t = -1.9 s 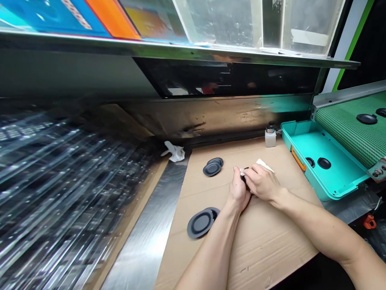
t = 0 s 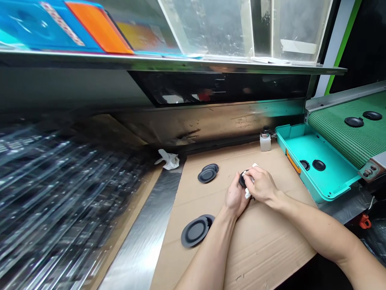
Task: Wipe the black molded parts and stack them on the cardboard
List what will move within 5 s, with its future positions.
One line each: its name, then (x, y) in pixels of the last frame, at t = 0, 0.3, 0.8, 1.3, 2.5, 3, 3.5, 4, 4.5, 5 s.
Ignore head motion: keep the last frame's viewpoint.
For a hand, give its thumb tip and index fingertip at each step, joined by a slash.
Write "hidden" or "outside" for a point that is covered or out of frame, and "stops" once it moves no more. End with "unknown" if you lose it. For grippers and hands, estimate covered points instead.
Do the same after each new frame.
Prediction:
black round molded part: (243, 180) (241, 181) (236, 181) (233, 181) (238, 180) (241, 183) (246, 179) (246, 180) (247, 183) (249, 183)
white wiping cloth: (248, 191) (252, 201) (277, 190) (274, 199) (279, 194) (243, 193) (256, 190) (256, 182) (254, 190) (256, 192)
cream half-round sponge pad: (256, 166) (256, 166) (256, 166) (242, 175) (256, 169) stops
left hand: (240, 172)/(251, 170) (233, 174)/(247, 169) (224, 175)/(241, 170) (221, 177)/(233, 168) (228, 177)/(239, 168) (237, 173)/(248, 165) (238, 174)/(247, 170) (239, 173)/(248, 169) (244, 173)/(250, 172) (247, 174)/(251, 172)
right hand: (245, 176)/(244, 179) (248, 188)/(247, 191) (274, 178)/(272, 177) (245, 183)/(242, 177) (269, 177)/(275, 173) (242, 179)/(241, 179) (253, 181)/(255, 186) (254, 170)/(252, 169) (254, 175)/(252, 177) (255, 176)/(255, 179)

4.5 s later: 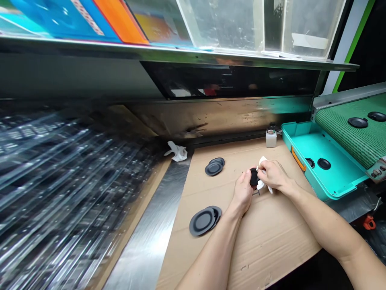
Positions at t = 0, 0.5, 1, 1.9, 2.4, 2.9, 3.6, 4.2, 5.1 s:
black round molded part: (253, 178) (254, 178) (247, 175) (244, 175) (256, 175) (258, 175) (256, 174) (256, 178) (211, 216)
white wiping cloth: (261, 184) (262, 187) (285, 182) (274, 186) stops
cream half-round sponge pad: (263, 161) (263, 161) (263, 161) (270, 164) (273, 162) (270, 162) (268, 172) (271, 162) (282, 165)
left hand: (251, 168)/(256, 168) (254, 169)/(257, 168) (238, 171)/(250, 168) (238, 171)/(246, 166) (269, 180)/(249, 160) (270, 180)/(248, 159) (265, 180)/(246, 159) (255, 175)/(254, 174) (230, 227)/(222, 204)
right hand: (260, 171)/(258, 172) (261, 172)/(261, 174) (274, 162)/(279, 163) (263, 168)/(265, 164) (265, 166)/(266, 160) (264, 165)/(266, 159) (266, 177)/(262, 168) (270, 165)/(271, 157) (273, 166)/(273, 160)

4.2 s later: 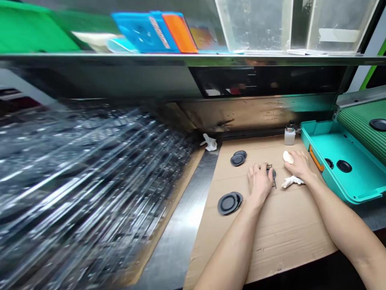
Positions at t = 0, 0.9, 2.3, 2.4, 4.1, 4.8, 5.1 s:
black round molded part: (271, 172) (232, 201) (229, 200) (231, 201) (221, 206) stops
black round molded part: (329, 164) (329, 164) (329, 164) (329, 164) (301, 161) (265, 164) (264, 166)
cream half-round sponge pad: (288, 157) (290, 158) (293, 158) (293, 159) hidden (270, 163) (264, 167)
left hand: (272, 169)/(270, 168) (248, 213)/(242, 191) (238, 214)/(244, 195) (238, 214)/(247, 195) (311, 154)/(310, 150) (261, 164)/(266, 154) (258, 160)/(267, 157)
right hand: (286, 161)/(286, 154) (288, 162)/(289, 157) (290, 162)/(291, 158) (290, 163)/(291, 158) (289, 165)/(289, 163) (269, 166)/(269, 157) (263, 171)/(263, 161)

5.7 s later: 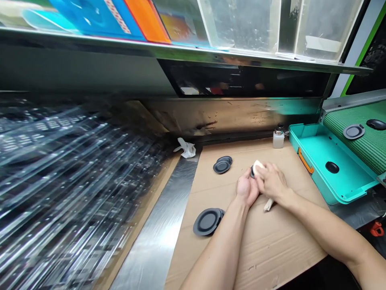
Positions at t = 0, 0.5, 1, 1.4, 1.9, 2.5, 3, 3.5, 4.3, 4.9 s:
black round molded part: (255, 171) (256, 171) (258, 172) (257, 175) (256, 175) (260, 175) (253, 172) (261, 175) (262, 177) (258, 173)
white wiping cloth: (269, 205) (269, 205) (269, 205) (269, 205) (269, 205) (269, 205) (276, 189) (265, 165) (270, 181) (274, 163)
cream half-round sponge pad: (258, 168) (269, 164) (262, 182) (260, 169) (259, 170) (270, 162) (283, 165) stops
left hand: (252, 168)/(259, 164) (249, 168)/(255, 164) (253, 168)/(260, 165) (254, 169)/(261, 164) (253, 170)/(262, 162) (253, 170)/(261, 163) (244, 166)/(254, 162) (256, 168)/(266, 163) (258, 169)/(268, 167) (251, 169)/(260, 164)
right hand: (258, 177)/(256, 169) (266, 172)/(266, 158) (262, 177)/(260, 176) (263, 170)/(262, 167) (261, 170)/(263, 168) (270, 164)/(271, 162) (276, 191)/(275, 189) (264, 172)/(263, 173) (266, 170)/(265, 171) (271, 163)/(269, 162)

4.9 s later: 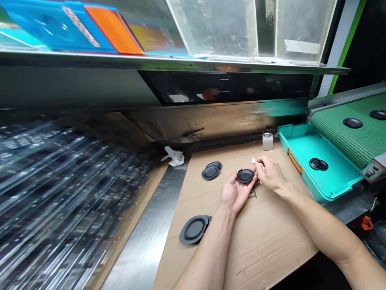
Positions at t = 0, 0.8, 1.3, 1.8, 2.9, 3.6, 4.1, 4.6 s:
black round molded part: (245, 176) (252, 184) (252, 183) (254, 182) hidden (249, 181) (250, 184) (249, 179)
white wiping cloth: (258, 165) (259, 189) (260, 190) (263, 190) (256, 197) (260, 190) (256, 194) (257, 146)
left hand: (237, 172)/(247, 167) (248, 169)/(258, 183) (247, 170)/(257, 183) (250, 171)/(260, 184) unknown
right hand: (257, 165)/(255, 164) (253, 174)/(254, 176) (253, 174)/(253, 177) (256, 175)/(256, 178) (248, 181)/(246, 184) (255, 177)/(253, 179) (249, 176)/(249, 180) (259, 142)/(258, 144)

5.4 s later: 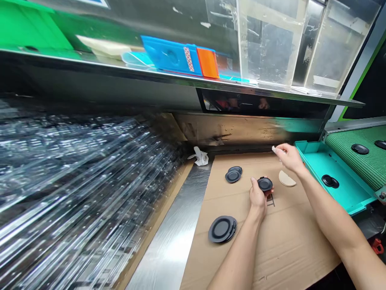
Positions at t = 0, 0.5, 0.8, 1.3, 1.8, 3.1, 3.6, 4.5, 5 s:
black round molded part: (265, 184) (271, 187) (272, 188) (275, 188) (266, 185) (268, 183) (276, 182) (281, 184) (272, 189)
white wiping cloth: (275, 150) (273, 184) (274, 186) (279, 182) (296, 199) stops
left hand: (253, 174)/(268, 178) (263, 176)/(272, 187) (266, 176)/(273, 188) (267, 176)/(275, 187) (255, 178)/(270, 179) (260, 179)/(270, 176) (275, 178)/(275, 175) (290, 189)/(277, 175) (278, 187)/(271, 182)
right hand: (277, 149)/(276, 152) (273, 184)/(271, 186) (275, 185)/(272, 187) (279, 181)/(276, 182) (284, 196)/(286, 199) (287, 176)/(287, 175) (286, 175)/(286, 171) stops

